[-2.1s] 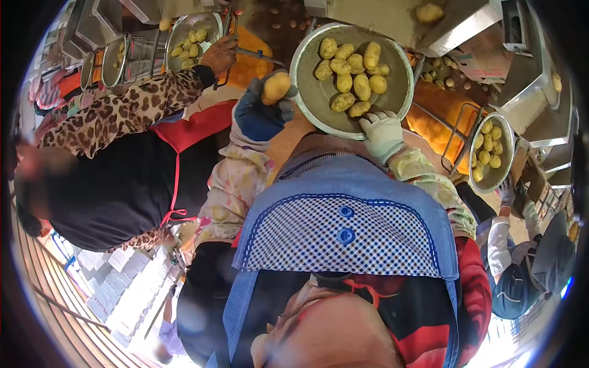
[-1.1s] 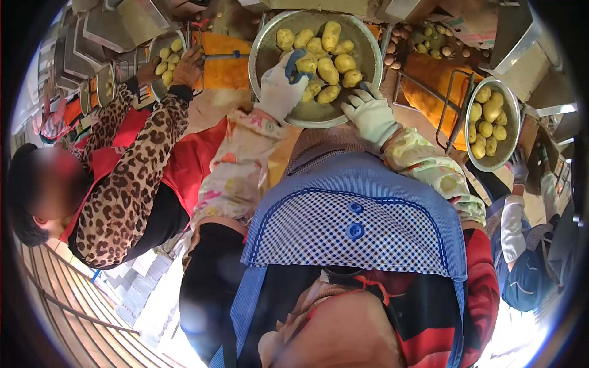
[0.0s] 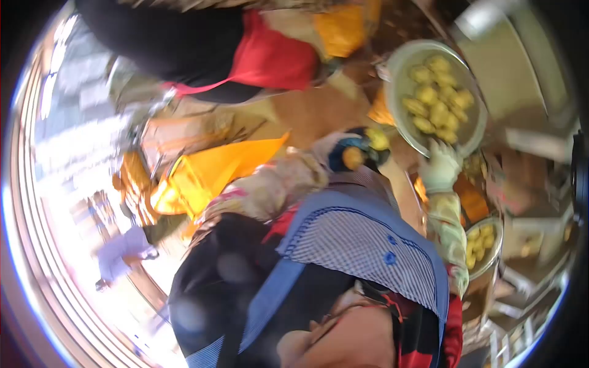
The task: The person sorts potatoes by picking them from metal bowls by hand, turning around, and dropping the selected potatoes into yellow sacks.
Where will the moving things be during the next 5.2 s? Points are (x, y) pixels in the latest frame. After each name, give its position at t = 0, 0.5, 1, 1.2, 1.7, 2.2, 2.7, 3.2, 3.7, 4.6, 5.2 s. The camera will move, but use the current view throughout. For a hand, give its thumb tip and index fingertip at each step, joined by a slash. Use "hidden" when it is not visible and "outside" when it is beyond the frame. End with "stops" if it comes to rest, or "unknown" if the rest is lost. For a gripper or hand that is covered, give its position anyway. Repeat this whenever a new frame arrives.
greenish-yellow potato: (376, 139) (163, 148) hidden hidden hidden hidden hidden hidden hidden hidden hidden
left hand: (364, 159)/(373, 152) (157, 145)/(160, 140) (219, 119)/(221, 111) (295, 116)/(299, 109) (428, 104)/(432, 84) (421, 103)/(429, 80) (416, 99)/(420, 85) (417, 91)/(420, 83) (413, 87)/(415, 75) (410, 104)/(412, 91) (412, 104)/(414, 90)
right hand: (422, 154)/(431, 139) (429, 142)/(441, 134) (422, 143)/(434, 134) (422, 139)/(430, 133) (424, 155)/(430, 140) (454, 211)/(462, 207) (468, 219)/(478, 227) (479, 250)/(482, 254) (445, 258)/(453, 261) (446, 267)/(450, 268) (494, 243)/(494, 244)

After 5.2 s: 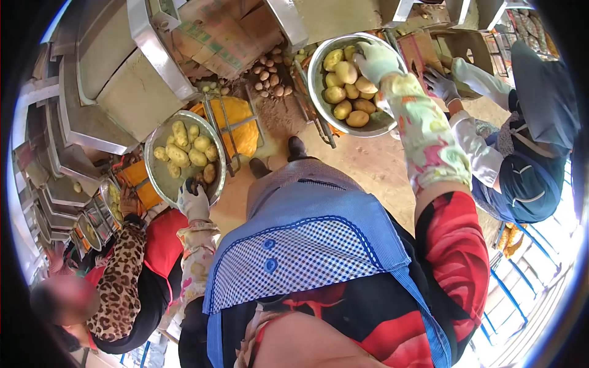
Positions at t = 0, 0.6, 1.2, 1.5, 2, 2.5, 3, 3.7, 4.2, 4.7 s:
metal bowl: (357, 85) (357, 85) (357, 85) (357, 85) (365, 89) (377, 102) (378, 104) (373, 84) (353, 81) (353, 81)
round yellow potato: hidden hidden (400, 60) hidden hidden hidden hidden hidden hidden (334, 150)
small oval potato: hidden hidden hidden hidden hidden hidden hidden hidden (195, 155) (180, 189)
left hand: (197, 185)/(189, 180) (196, 184)/(189, 178) (192, 182)/(185, 176) (192, 182)/(186, 177) (193, 183)/(185, 178) (193, 183)/(184, 177) (193, 182)/(184, 177) (193, 182)/(185, 177) (193, 182)/(186, 179) (169, 186)/(175, 176)
right hand: (355, 54)/(360, 48) (349, 62)/(352, 50) (411, 54)/(397, 45) (382, 136)/(385, 124) (386, 136)/(390, 125) (406, 102)/(417, 98) (404, 114)/(415, 103) (401, 126)/(409, 118) (373, 139)/(376, 123) (339, 119)/(319, 137)

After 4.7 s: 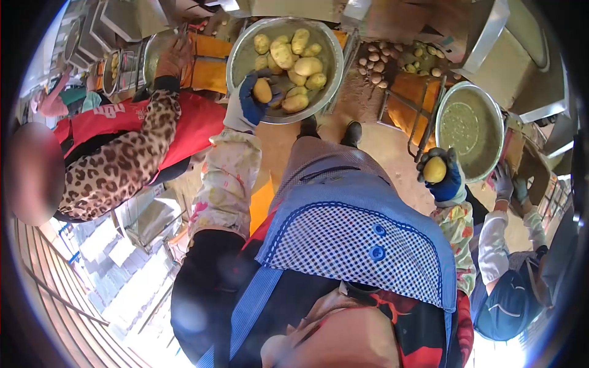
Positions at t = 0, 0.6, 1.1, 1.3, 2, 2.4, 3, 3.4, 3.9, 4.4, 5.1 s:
round yellow potato: (434, 169) (393, 141) (342, 138) (316, 135) (247, 123) (241, 121) (241, 114) (238, 100) (242, 93) (256, 94) (259, 129)
small oval potato: (262, 90) (284, 123) (311, 153) (295, 150) (242, 143) (237, 142) (242, 137) (248, 122) (244, 116) (252, 118) (243, 145)
large yellow potato: hidden hidden hidden hidden hidden hidden hidden (294, 87) (275, 95) (213, 74) (132, 58)
left hand: (257, 79)/(269, 75) (295, 87)/(302, 87) (194, 71)/(204, 62) (242, 102)/(256, 96) (238, 120)/(255, 120) (232, 115)/(250, 115) (227, 108)/(250, 107) (223, 100)/(246, 92) (236, 102)/(254, 90) (251, 99)/(264, 95) (197, 66)/(198, 66)
right hand: (457, 152)/(431, 150) (430, 128)/(397, 123) (340, 143)/(338, 123) (305, 152)/(313, 116) (280, 126)/(288, 106) (279, 128)/(287, 114) (285, 84)/(295, 74) (292, 93)/(306, 81) (278, 97)/(280, 88) (267, 113)/(281, 82) (150, 46)/(158, 47)

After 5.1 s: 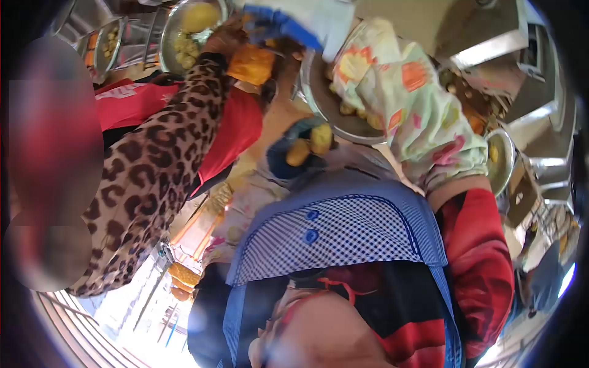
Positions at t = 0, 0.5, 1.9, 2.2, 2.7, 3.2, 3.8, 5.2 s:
large metal bowl: (345, 94) (345, 94) (373, 128) (386, 124) (383, 86) (377, 77) stops
round yellow potato: (321, 138) (308, 143) (295, 170) (267, 172) (290, 128) (302, 117) (477, 162) (225, 241)
small oval potato: (297, 153) (288, 149) (267, 160) (241, 159) (272, 130) (284, 122) (468, 164) (235, 249)
left hand: (248, 48)/(249, 48) (238, 39)/(242, 38) (235, 26)/(251, 15) (230, 41)/(237, 37) (240, 40)/(248, 36) (260, 21)/(272, 7) (475, 172)/(478, 146) (221, 248)/(222, 242)
right hand: (248, 7)/(247, 13) (389, 151)/(395, 130) (413, 141)/(417, 146) (424, 163)/(430, 158) (388, 146)/(396, 137) (472, 191)/(476, 187) (487, 193)/(486, 187) (346, 211)/(343, 205)

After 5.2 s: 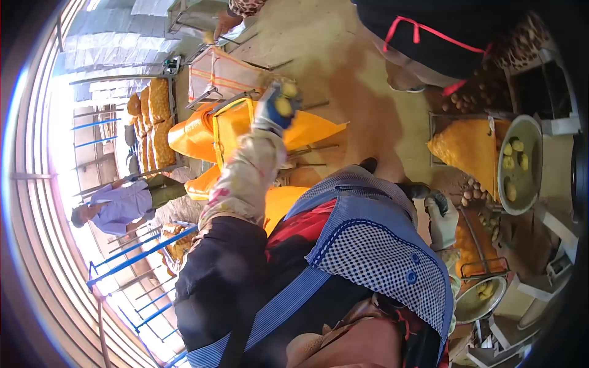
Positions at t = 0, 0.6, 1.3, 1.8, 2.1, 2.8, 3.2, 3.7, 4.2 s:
left hand: (276, 88)/(284, 87) (337, 88)/(343, 88) (475, 169)/(476, 165) (512, 144)/(516, 135) (501, 150)/(509, 143) (518, 169)/(521, 161) (512, 168)/(512, 151) (521, 164)/(519, 163) (529, 151)/(529, 151)
right hand: (431, 203)/(433, 196) (436, 221)/(442, 217) (468, 288)/(468, 288) (472, 289)/(470, 290) (465, 285)/(464, 285) (474, 266)/(474, 265) (467, 264)/(466, 264) (474, 264)/(473, 262) (481, 254)/(481, 253)

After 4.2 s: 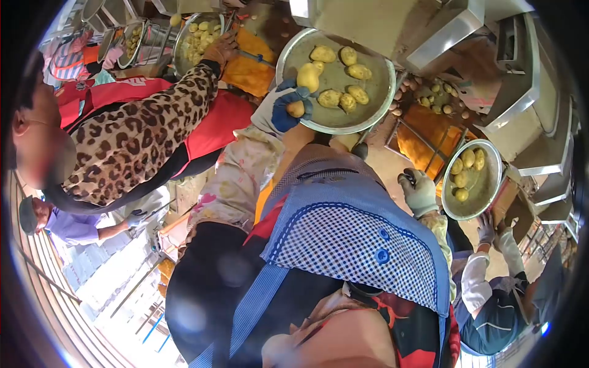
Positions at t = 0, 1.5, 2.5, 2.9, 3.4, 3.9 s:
small round potato: (295, 108) (201, 246) (368, 135) (401, 135) (325, 137) hidden
left hand: (301, 92)/(309, 84) (189, 244)/(190, 242) (363, 147)/(372, 128) (398, 145)/(407, 127) (335, 124)/(341, 122) (324, 85)/(328, 81)
right hand: (402, 178)/(406, 173) (327, 214)/(331, 207) (400, 203)/(402, 197) (405, 189)/(406, 185) (380, 178)/(384, 174) (380, 178)/(384, 175)

